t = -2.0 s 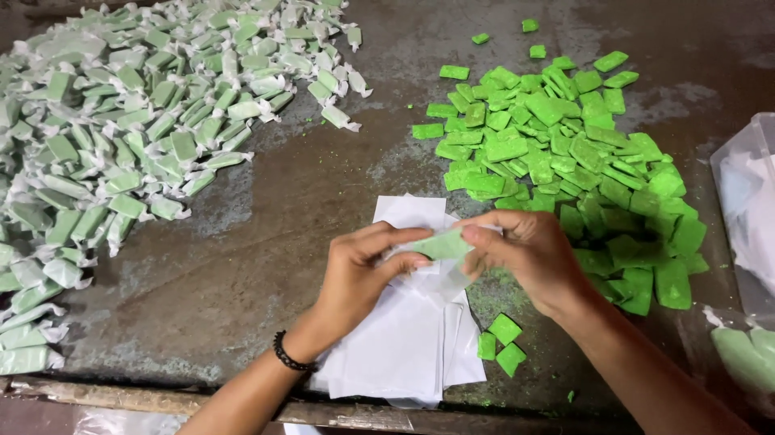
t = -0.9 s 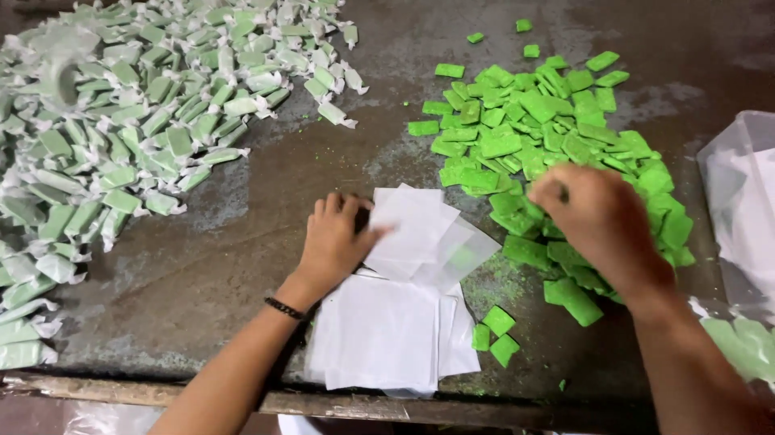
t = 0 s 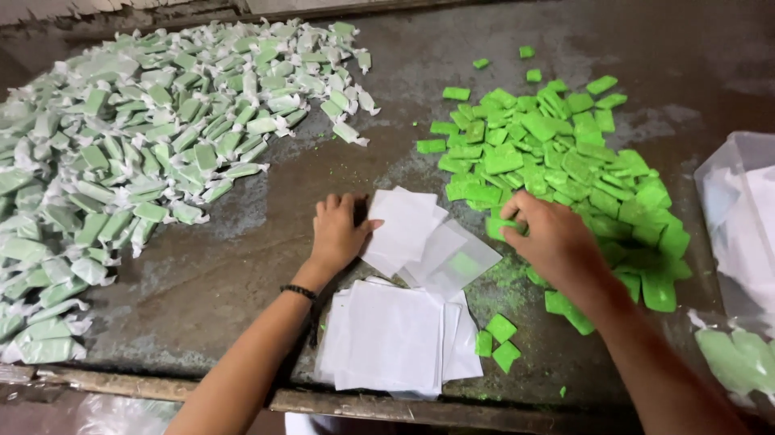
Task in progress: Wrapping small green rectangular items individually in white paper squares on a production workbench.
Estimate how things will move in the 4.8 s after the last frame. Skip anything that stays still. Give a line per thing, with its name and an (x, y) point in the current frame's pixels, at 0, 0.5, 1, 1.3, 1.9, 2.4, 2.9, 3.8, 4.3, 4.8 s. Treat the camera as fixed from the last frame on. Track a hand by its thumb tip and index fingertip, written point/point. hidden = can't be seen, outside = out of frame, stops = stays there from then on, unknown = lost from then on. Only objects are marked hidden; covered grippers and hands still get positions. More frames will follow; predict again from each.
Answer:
green rectangular candy: (504, 227) (499, 218) (499, 205) (477, 209) (449, 229) (443, 241) (441, 243) (441, 249) (439, 256) (437, 261)
white paper square: (401, 225) (378, 202) (392, 226) (395, 227) (433, 233) (434, 235) (437, 239) (445, 244) (446, 248) (441, 250)
left hand: (378, 222)/(365, 209) (356, 206)/(344, 189) (361, 212)/(358, 204) (366, 207)/(365, 175) (418, 248)/(406, 193) (422, 244)/(418, 207) (421, 245)/(413, 202) (438, 266)/(432, 257) (433, 256)/(426, 249) (430, 252)/(421, 211)
right hand: (501, 239)/(509, 225) (504, 230)/(500, 214) (504, 214)/(506, 202) (484, 215)/(490, 206) (463, 241)/(463, 230) (457, 248)/(459, 228) (451, 249)/(457, 216) (449, 259)/(446, 254) (458, 250)/(446, 247) (451, 260)/(452, 203)

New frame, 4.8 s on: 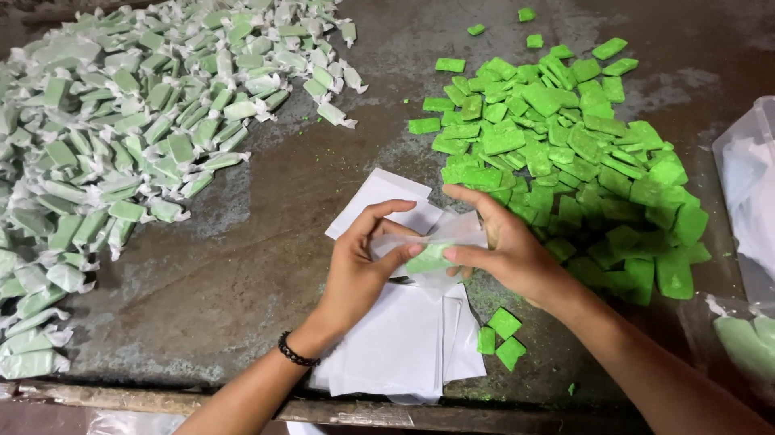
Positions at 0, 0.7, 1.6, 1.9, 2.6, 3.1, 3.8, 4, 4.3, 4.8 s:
green rectangular candy: (430, 256) (441, 262) (445, 226) (446, 248) hidden hidden hidden hidden hidden hidden
white paper square: (432, 250) (440, 260) (445, 226) (446, 248) hidden hidden hidden hidden hidden hidden
green rectangular candy: hidden hidden hidden hidden (514, 214) (474, 201) (464, 211) (464, 210) (436, 236) (432, 254)
white paper square: hidden (378, 207) (378, 207) (378, 207) (389, 209) (396, 210) (386, 203) (358, 186) (427, 224) (427, 254)
left hand: (422, 247)/(410, 203) (433, 257)/(432, 247) (419, 244)/(422, 231) (424, 250)/(411, 258) (367, 228)/(346, 212) (372, 217)/(357, 194) (356, 207)/(342, 224) (351, 204)/(340, 214) (394, 249)/(391, 229) (420, 267)/(418, 211)
right hand: (445, 255)/(446, 190) (457, 247)/(445, 238) (475, 213)/(477, 212) (471, 227)/(480, 222) (510, 219)/(517, 206) (500, 203)/(497, 188) (489, 214)/(484, 199) (486, 215)/(482, 200) (463, 232)/(461, 220) (454, 251)/(452, 220)

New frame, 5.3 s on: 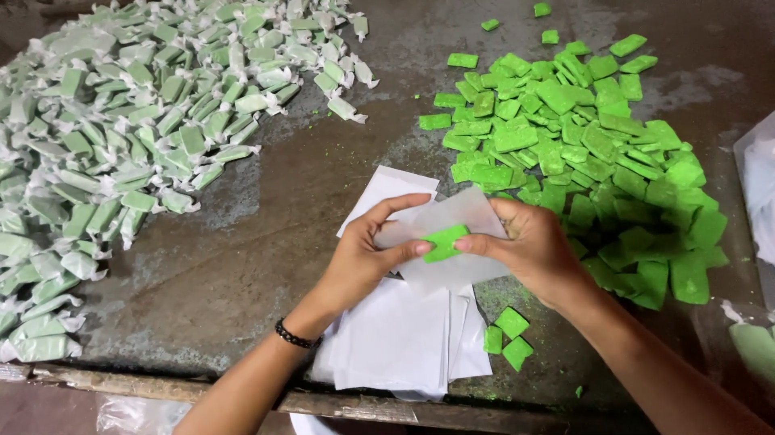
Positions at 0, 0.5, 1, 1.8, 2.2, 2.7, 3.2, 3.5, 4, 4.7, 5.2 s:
green rectangular candy: (443, 242) (441, 236) (459, 213) (442, 238) (449, 239) (457, 232) (428, 213) hidden hidden hidden hidden
white paper square: (441, 242) (441, 236) (462, 212) (439, 229) (449, 240) (457, 232) (427, 213) hidden hidden hidden hidden
white paper square: hidden hidden hidden hidden (398, 200) (398, 200) (398, 200) (399, 211) (393, 199) (403, 212) (403, 218)
left hand: (428, 254)/(423, 193) (422, 245)/(419, 191) (391, 218)/(385, 162) (421, 237)/(403, 205) (447, 261)/(446, 230) (431, 244)/(436, 240) (398, 235)/(397, 231) (377, 214)/(358, 191) (363, 197)/(351, 203) (355, 194)/(361, 180) (378, 210)/(368, 180)
right hand: (458, 241)/(458, 224) (463, 239)/(465, 227) (476, 221)/(471, 217) (448, 253)/(473, 176) (461, 239)/(458, 228) (485, 212)/(486, 210) (497, 210)/(487, 204) (543, 194)/(540, 185) (539, 220)/(518, 217) (562, 202)/(551, 236) (570, 252)/(558, 264)

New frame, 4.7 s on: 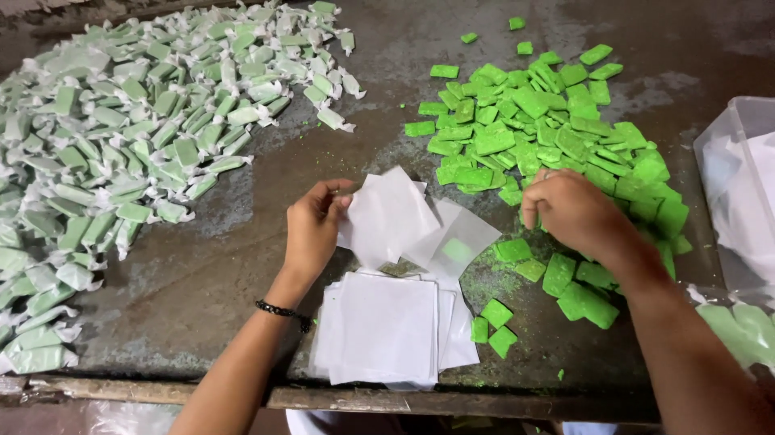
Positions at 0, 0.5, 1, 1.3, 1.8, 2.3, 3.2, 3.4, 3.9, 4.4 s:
green rectangular candy: hidden hidden (544, 295) (455, 233) (427, 265) (434, 234) (435, 238) (422, 230) (437, 242) (442, 236)
white paper square: (390, 215) (390, 221) (386, 207) (385, 209) (431, 258) (437, 233) (451, 231) (431, 220) (440, 241) (442, 236)
left hand: (344, 198)/(349, 185) (366, 214)/(356, 185) (357, 204)/(349, 199) (369, 215)/(367, 211) (422, 268)/(418, 217) (424, 253)/(415, 204) (421, 250)/(419, 233) (417, 237)/(406, 236) (431, 258)/(431, 244) (420, 256)/(423, 228)
right hand: (539, 201)/(530, 233) (547, 247)/(537, 259) (532, 294)/(520, 273) (474, 238)/(463, 229) (448, 251)/(449, 220) (449, 229)/(453, 229) (443, 243)/(443, 230) (440, 246)/(437, 207) (449, 245)/(444, 236) (470, 223)/(474, 228)

